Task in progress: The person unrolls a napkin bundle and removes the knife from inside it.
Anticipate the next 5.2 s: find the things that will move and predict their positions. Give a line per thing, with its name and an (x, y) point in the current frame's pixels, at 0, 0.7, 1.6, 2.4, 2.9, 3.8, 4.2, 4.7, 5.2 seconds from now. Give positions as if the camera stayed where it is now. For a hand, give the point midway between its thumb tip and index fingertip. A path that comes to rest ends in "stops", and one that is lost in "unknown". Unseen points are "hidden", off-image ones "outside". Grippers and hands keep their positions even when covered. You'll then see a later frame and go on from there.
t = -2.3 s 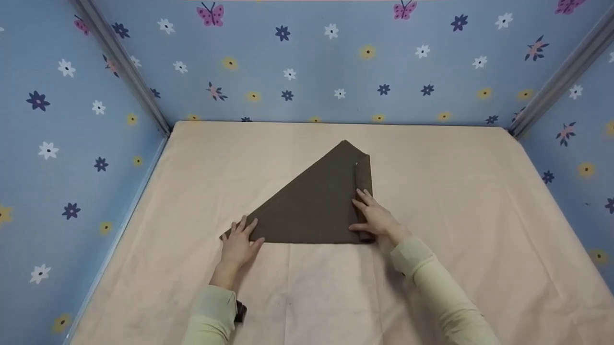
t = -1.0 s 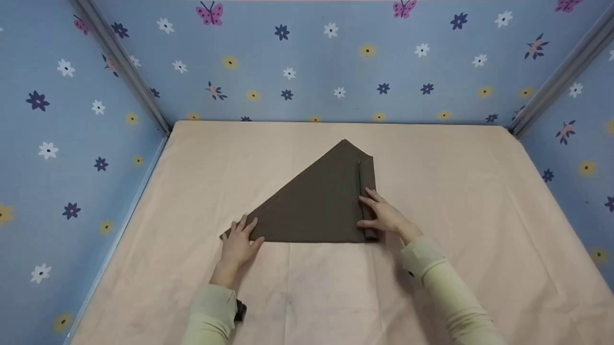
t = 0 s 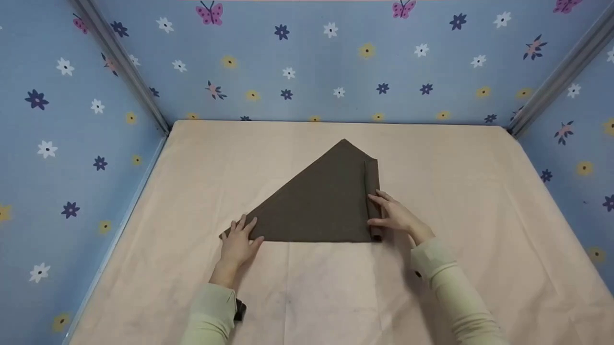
silver table knife: hidden (371, 168) (372, 169) (372, 169) (373, 169) (375, 170) (377, 171) (380, 172) (387, 175)
right hand: (362, 204) (371, 206) (364, 203) (356, 207) (361, 208) (368, 208) (372, 206) (377, 205) (385, 206)

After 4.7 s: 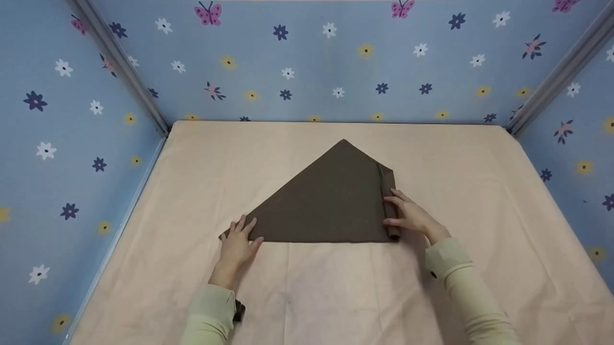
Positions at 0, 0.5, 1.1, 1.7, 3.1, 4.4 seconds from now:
silver table knife: (380, 172) (386, 175) (388, 176) (388, 176) (392, 177) (400, 178)
right hand: (377, 205) (385, 206) (388, 205) (378, 201) (384, 203) (398, 200)

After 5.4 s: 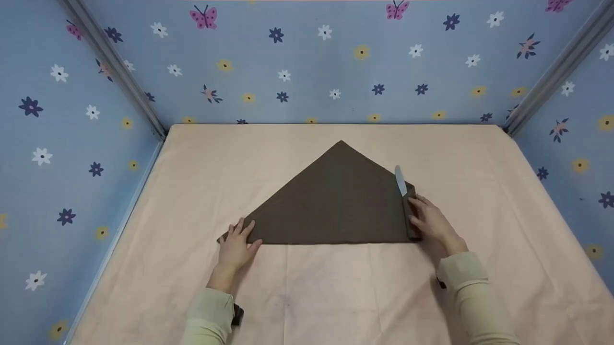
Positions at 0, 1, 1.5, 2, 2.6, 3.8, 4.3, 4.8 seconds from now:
silver table knife: (401, 183) (401, 184) (405, 184) (407, 184) (409, 185) (417, 190) stops
right hand: (403, 202) (393, 204) (396, 205) (400, 204) (405, 204) (421, 205) (411, 202) (409, 204)

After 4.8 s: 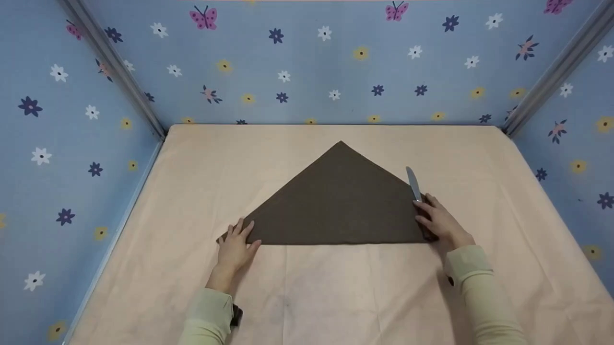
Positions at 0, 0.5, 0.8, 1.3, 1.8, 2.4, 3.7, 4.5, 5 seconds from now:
silver table knife: (415, 189) (419, 189) (421, 190) (423, 190) (425, 190) (427, 191) (436, 196) stops

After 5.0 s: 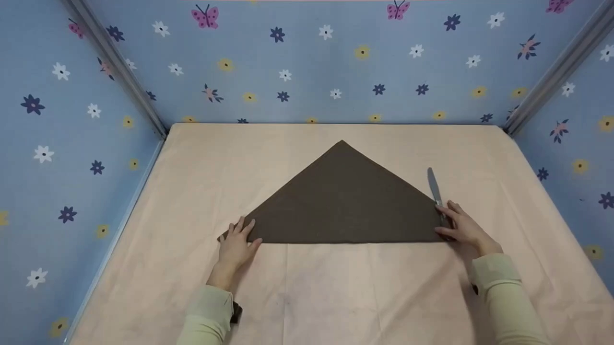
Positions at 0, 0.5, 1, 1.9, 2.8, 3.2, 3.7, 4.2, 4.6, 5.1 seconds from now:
silver table knife: (436, 193) (437, 193) (440, 196) (440, 196) (444, 197) (447, 198) (450, 200) stops
right hand: (429, 214) (433, 213) (439, 213) (435, 213) (443, 213) (449, 211) (451, 209) (465, 211) (472, 211) (478, 210)

